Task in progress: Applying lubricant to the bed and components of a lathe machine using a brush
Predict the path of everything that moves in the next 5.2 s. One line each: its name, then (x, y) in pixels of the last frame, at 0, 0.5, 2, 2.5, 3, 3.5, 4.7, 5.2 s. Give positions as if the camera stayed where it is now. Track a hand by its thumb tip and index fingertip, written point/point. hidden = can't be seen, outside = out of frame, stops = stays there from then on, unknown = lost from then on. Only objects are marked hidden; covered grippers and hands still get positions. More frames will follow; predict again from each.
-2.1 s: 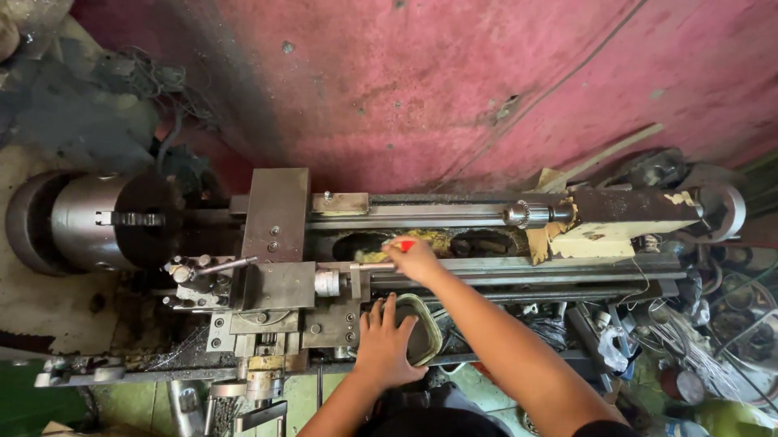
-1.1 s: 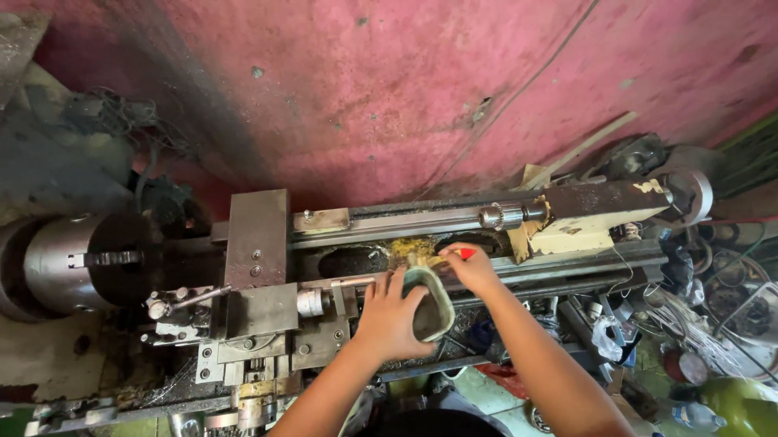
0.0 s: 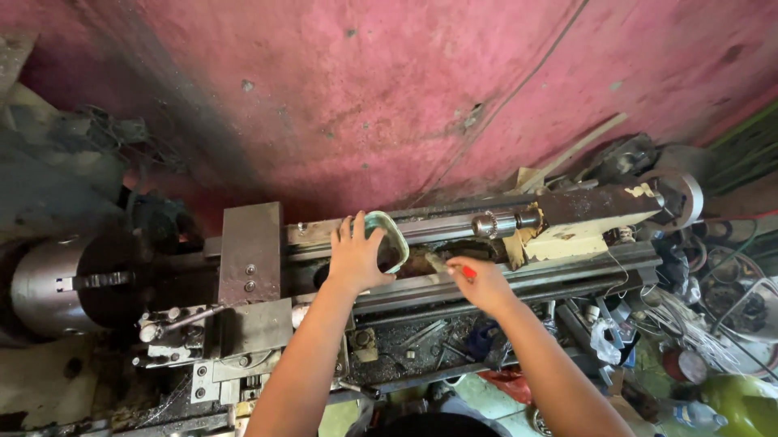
pale green plastic container: (382, 244) (381, 243) (382, 244) (382, 243) (366, 236) (367, 238) (382, 241) (379, 241)
paintbrush with red-tipped handle: (450, 267) (449, 287) (428, 291) (428, 291) (412, 307) (429, 294) (407, 254) (422, 246)
left hand: (392, 281)/(382, 234) (392, 279)/(381, 234) (394, 281)/(382, 237) (394, 280)/(382, 236) (388, 268)/(362, 229) (389, 268)/(362, 231) (390, 280)/(384, 222) (389, 279)/(382, 222)
right hand: (454, 281)/(449, 272) (452, 306)/(443, 290) (431, 303)/(428, 293) (430, 304)/(425, 293) (414, 323)/(407, 312) (431, 306)/(426, 298) (406, 261)/(403, 255) (420, 247)/(415, 242)

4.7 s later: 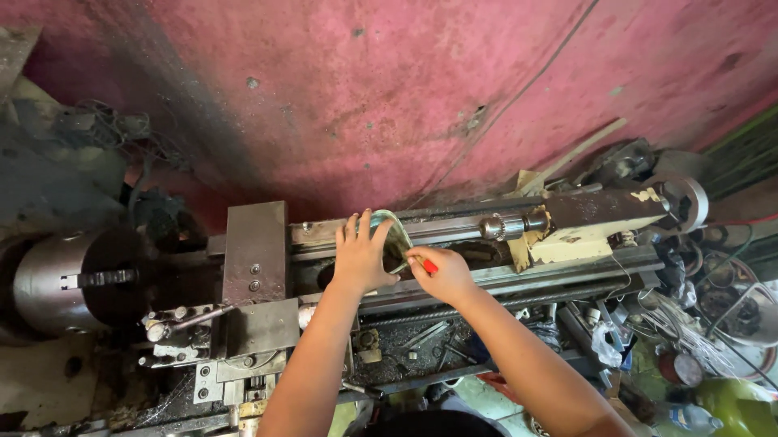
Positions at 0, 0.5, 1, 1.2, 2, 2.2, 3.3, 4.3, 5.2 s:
pale green plastic container: (388, 243) (385, 242) (381, 240) (368, 233) (358, 233) (363, 235) (368, 238) (380, 246) (368, 238)
paintbrush with red-tipped handle: (413, 256) (428, 248) (439, 244) (444, 244) (421, 266) (434, 268) (477, 257) (454, 261) (448, 258)
left hand: (395, 282)/(390, 224) (394, 281)/(388, 224) (394, 277)/(383, 221) (389, 265)/(365, 215) (384, 260)/(355, 219) (388, 263)/(359, 220) (390, 268)/(362, 226) (395, 281)/(378, 234) (389, 271)/(364, 228)
right hand: (411, 262)/(408, 257) (427, 249)/(421, 244) (468, 245)/(453, 243) (467, 253)/(458, 246) (417, 282)/(413, 268) (431, 280)/(428, 267) (470, 263)/(472, 253) (450, 277)/(448, 259) (439, 275)/(440, 260)

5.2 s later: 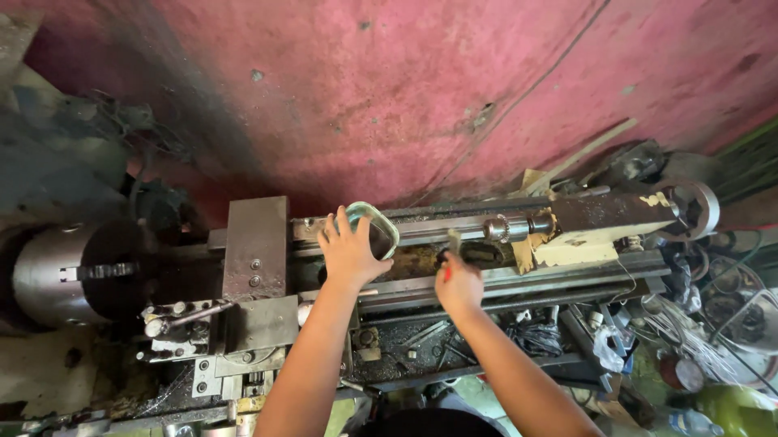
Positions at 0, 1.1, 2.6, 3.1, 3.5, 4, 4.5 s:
pale green plastic container: (371, 233) (344, 233) (337, 229) (346, 231) (358, 237) (361, 239) (361, 230)
paintbrush with red-tipped handle: (451, 255) (416, 253) (414, 269) (396, 261) (440, 266) (446, 267) (451, 256)
left hand: (391, 266)/(367, 223) (366, 264)/(341, 223) (362, 255)/(331, 221) (368, 261)/(341, 223) (375, 271)/(355, 227) (376, 274)/(361, 230) (376, 269)/(356, 214)
right hand: (441, 272)/(443, 257) (416, 281)/(410, 264) (416, 277)/(408, 267) (400, 270)/(391, 261) (444, 274)/(438, 265) (447, 276)/(444, 267) (460, 274)/(459, 260)

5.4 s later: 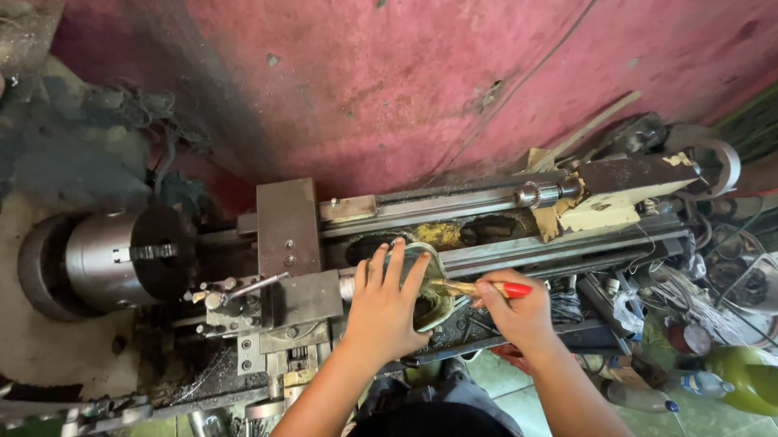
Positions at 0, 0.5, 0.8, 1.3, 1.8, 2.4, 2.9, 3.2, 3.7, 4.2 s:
pale green plastic container: (419, 288) (446, 307) (466, 322) (453, 336) (415, 342) (401, 346) (408, 339) (418, 334) (429, 326) (442, 324)
paintbrush with red-tipped handle: (474, 289) (486, 310) (514, 309) (493, 340) (461, 335) (427, 306) (454, 299) (437, 299) (462, 296) (484, 295)
left hand: (428, 340)/(425, 257) (452, 356)/(453, 281) (477, 373)/(470, 296) (470, 376)/(448, 312) (437, 376)/(405, 323) (426, 379)/(393, 329) (429, 377)/(402, 321) (437, 370)/(414, 316) (444, 364)/(425, 309) (457, 363)/(440, 307)
right hand: (480, 286)/(476, 286) (487, 305)/(483, 302) (527, 300)/(517, 298) (502, 343)/(498, 337) (472, 342)/(469, 336) (430, 307)/(423, 305) (456, 303)/(452, 301) (441, 304)/(437, 299) (467, 301)/(463, 299) (487, 300)/(484, 297)

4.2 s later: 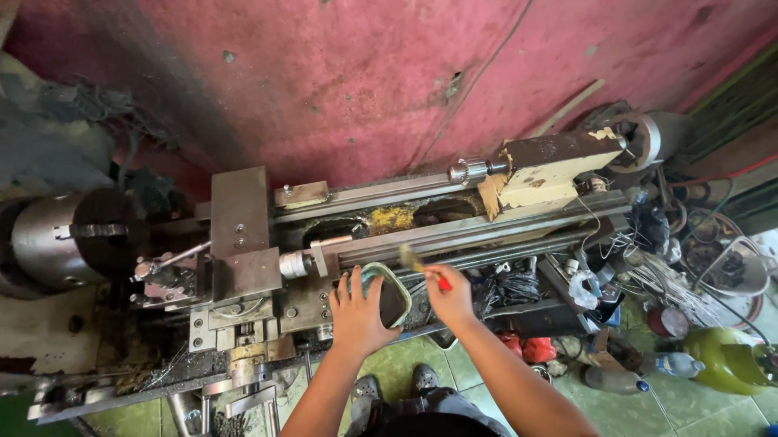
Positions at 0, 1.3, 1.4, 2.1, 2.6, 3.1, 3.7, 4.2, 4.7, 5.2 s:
pale green plastic container: (382, 296) (384, 301) (384, 301) (407, 292) (411, 290) (413, 291) (413, 290) (395, 289) (391, 295) (387, 306)
paintbrush with red-tipped handle: (424, 269) (424, 269) (431, 269) (442, 267) (446, 264) (489, 258) (485, 255) (448, 262) (466, 258) (393, 246)
left hand: (396, 333)/(379, 280) (392, 339)/(383, 289) (393, 340)/(383, 291) (420, 328)/(404, 280) (424, 325)/(408, 280) (426, 326)/(409, 283) (426, 327)/(410, 281) (409, 323)/(392, 279) (406, 329)/(388, 287) (403, 336)/(383, 296)
right hand: (428, 274)/(424, 271) (425, 274)/(422, 270) (433, 274)/(429, 270) (446, 274)/(442, 269) (447, 270)/(444, 266) (486, 264)/(484, 259) (482, 262)/(479, 258) (446, 271)/(443, 267) (460, 267)/(458, 261) (388, 251)/(388, 245)

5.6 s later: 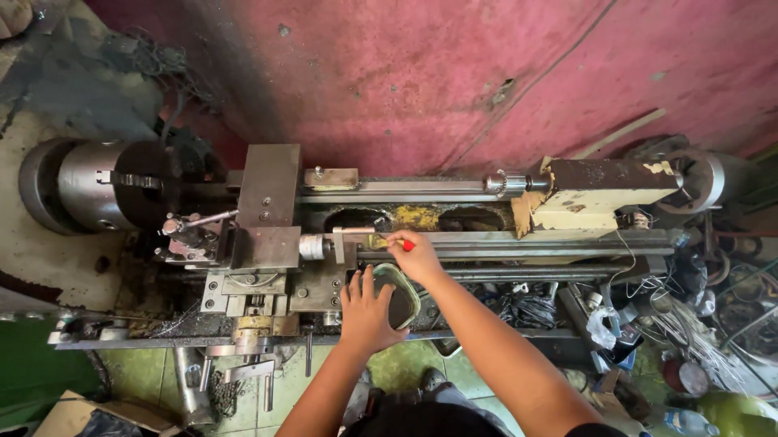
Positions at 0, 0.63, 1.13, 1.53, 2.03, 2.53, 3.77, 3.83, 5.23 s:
pale green plastic container: (393, 297) (392, 295) (390, 294) (388, 296) (389, 296) (389, 297) (392, 294) (392, 294) (410, 265)
paintbrush with red-tipped handle: (389, 243) (389, 240) (389, 224) (369, 227) (361, 223) (402, 221) (435, 229) (435, 228) (456, 229)
left hand: (401, 332)/(389, 289) (403, 330)/(390, 287) (402, 329)/(388, 286) (400, 331)/(385, 288) (401, 332)/(386, 289) (402, 332)/(386, 292) (402, 330)/(390, 290) (401, 329)/(389, 290) (418, 306)/(409, 263)
right hand: (390, 246)/(385, 241) (391, 242)/(386, 243) (390, 223)/(388, 220) (371, 226)/(362, 228) (354, 221)/(352, 222) (402, 215)/(402, 223) (436, 226)/(429, 230) (438, 223)/(433, 229) (456, 232)/(459, 234)

